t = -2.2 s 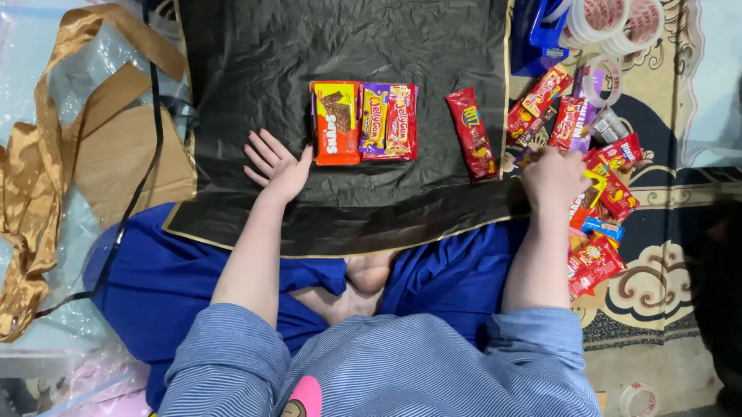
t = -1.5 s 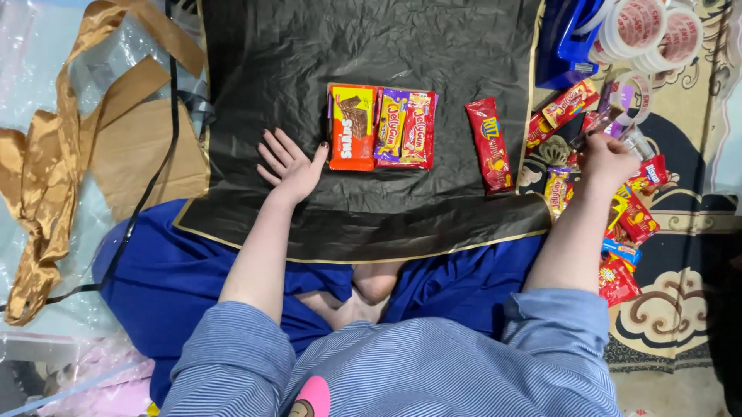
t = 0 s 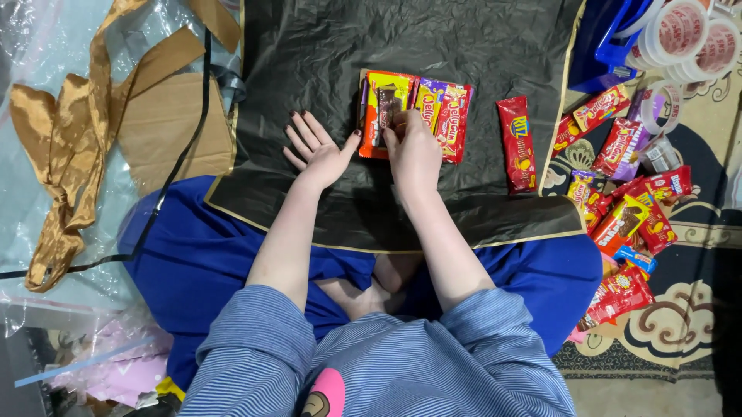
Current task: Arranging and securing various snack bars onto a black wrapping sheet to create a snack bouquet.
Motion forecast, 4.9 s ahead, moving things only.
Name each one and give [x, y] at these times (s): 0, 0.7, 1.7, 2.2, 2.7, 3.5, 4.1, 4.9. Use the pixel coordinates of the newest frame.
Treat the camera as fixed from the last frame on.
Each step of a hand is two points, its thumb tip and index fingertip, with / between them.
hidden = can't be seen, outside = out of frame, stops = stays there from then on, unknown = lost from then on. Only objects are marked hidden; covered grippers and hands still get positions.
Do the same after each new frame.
purple and yellow JellyGum packet: [429, 107] [424, 113] [421, 92] [423, 116] [423, 115] [424, 111] [408, 113] [403, 114]
red and cream JellyGum packet: [453, 119] [453, 119] [453, 119] hidden hidden [454, 99] [445, 98] [443, 98]
right hand: [386, 134]/[397, 126] [406, 148]/[436, 87] [382, 151]/[384, 83] [421, 162]/[430, 84] [413, 157]/[426, 81] [426, 121]/[445, 127] [410, 123]/[419, 125] [409, 122]/[420, 126]

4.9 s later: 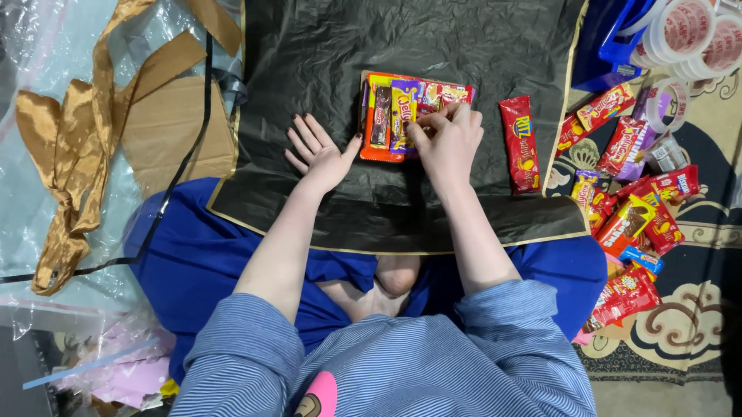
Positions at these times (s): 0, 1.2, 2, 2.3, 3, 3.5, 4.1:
red and cream JellyGum packet: [441, 100] [443, 119] [424, 119] stops
orange and yellow Snaps packet: [626, 225] [626, 225] [626, 225] [626, 225] [626, 225] [636, 236] [690, 227]
left hand: [358, 130]/[309, 116] [399, 150]/[401, 115] [402, 149]/[404, 112] [340, 141]/[322, 107] [344, 149]/[313, 121] stops
right hand: [407, 124]/[419, 128] [457, 128]/[457, 125] [428, 131]/[438, 129] [469, 118]/[469, 115] [607, 179]/[623, 167] [665, 212]/[679, 197] [666, 223]/[691, 227]

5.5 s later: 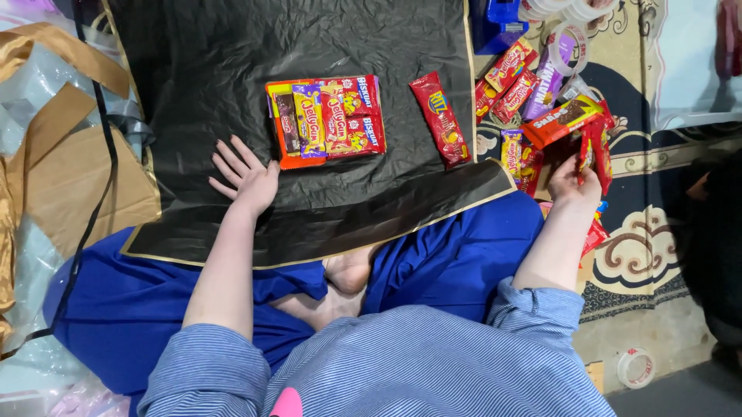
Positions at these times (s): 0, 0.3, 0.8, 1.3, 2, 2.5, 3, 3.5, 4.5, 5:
red Ritz cracker packet: [598, 151] [616, 149] stops
red Choki Stix packet: [587, 151] [597, 126] [546, 123] [539, 122] [527, 121] [526, 118] [522, 122] [521, 118] [518, 123] [513, 124]
right hand: [586, 163]/[581, 163] [597, 139]/[590, 145] [549, 129]/[557, 135] [548, 129]/[546, 122] [531, 121]/[537, 118] [532, 126]/[537, 121] [529, 125]/[534, 120] [528, 127]/[531, 118] [527, 130]/[535, 122] [521, 131]/[528, 124]

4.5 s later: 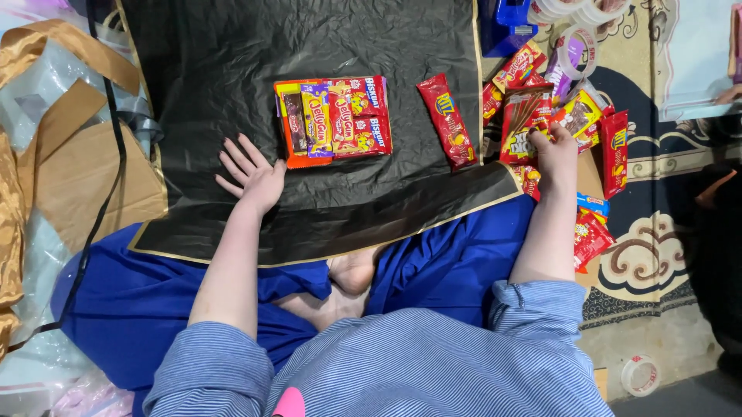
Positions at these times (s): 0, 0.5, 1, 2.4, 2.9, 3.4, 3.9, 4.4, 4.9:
blue and pink JellyGum packet: [592, 204] [592, 204] [592, 204] [587, 200] [622, 139] [561, 95] [546, 89] [532, 91] [533, 86]
red Choki Stix packet: [525, 124] [519, 125] [517, 123] [511, 131] stops
right hand: [534, 131]/[542, 123] [528, 132]/[535, 125] [526, 136]/[533, 126] [596, 202]/[599, 197] [659, 148]/[608, 136] [561, 94]/[541, 100] [545, 89]/[540, 93] [539, 100]/[539, 81] [522, 111]/[535, 87]

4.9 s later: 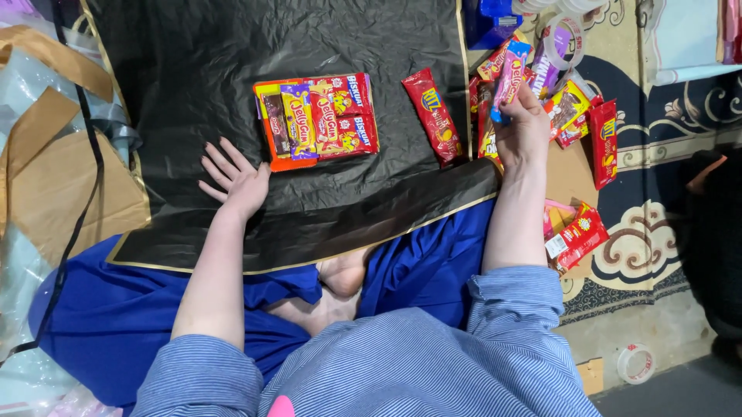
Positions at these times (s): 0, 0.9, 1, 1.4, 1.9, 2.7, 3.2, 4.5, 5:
blue and pink JellyGum packet: [510, 80] [500, 85] [504, 83] [477, 96] [352, 114] [344, 114] [345, 107] [350, 115] [350, 115]
red Ritz cracker packet: [434, 116] [434, 116] [434, 116] [434, 116] [434, 116] [434, 116] [434, 116] [460, 97] [491, 108]
right hand: [502, 105]/[515, 80] [502, 96]/[507, 86] [504, 96]/[510, 86] [487, 105]/[489, 95] [365, 129]/[363, 112] [345, 130]/[342, 110] [332, 152]/[324, 135] [476, 109]/[484, 89] [515, 120]/[529, 96]

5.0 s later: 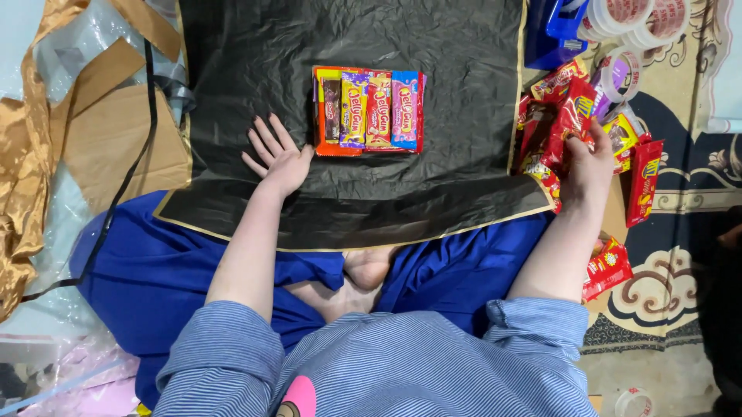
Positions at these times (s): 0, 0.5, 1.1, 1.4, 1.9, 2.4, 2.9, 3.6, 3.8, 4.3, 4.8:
red Ritz cracker packet: [570, 125] [625, 146] stops
red and cream JellyGum packet: [558, 81] [558, 81] [558, 81] [558, 81] [565, 80] [603, 102] stops
blue tape dispenser: [556, 31] [556, 31] [556, 31] [556, 31] [556, 31] [556, 31] [565, 9] [557, 42] [558, 43] [572, 34] [572, 34]
strip of clear tape: hidden hidden hidden hidden hidden hidden hidden hidden hidden [582, 135] [585, 151]
left hand: [308, 146]/[268, 119] [307, 145]/[267, 118] [305, 141]/[269, 116] [306, 141]/[271, 116] [306, 141]/[272, 115] [307, 140]/[273, 116] [306, 142]/[272, 115] [305, 140]/[271, 114] [305, 140]/[270, 115] [293, 132]/[276, 115] [562, 86]/[554, 88]
right hand: [573, 142]/[590, 120] [549, 145]/[540, 132] [515, 174]/[517, 175] [528, 142]/[525, 130] [530, 91]/[566, 71] [565, 110]/[604, 89] [542, 53]/[578, 47] [570, 67]/[572, 70] [575, 69]/[579, 74] [580, 166]/[576, 171] [582, 239]/[578, 240]

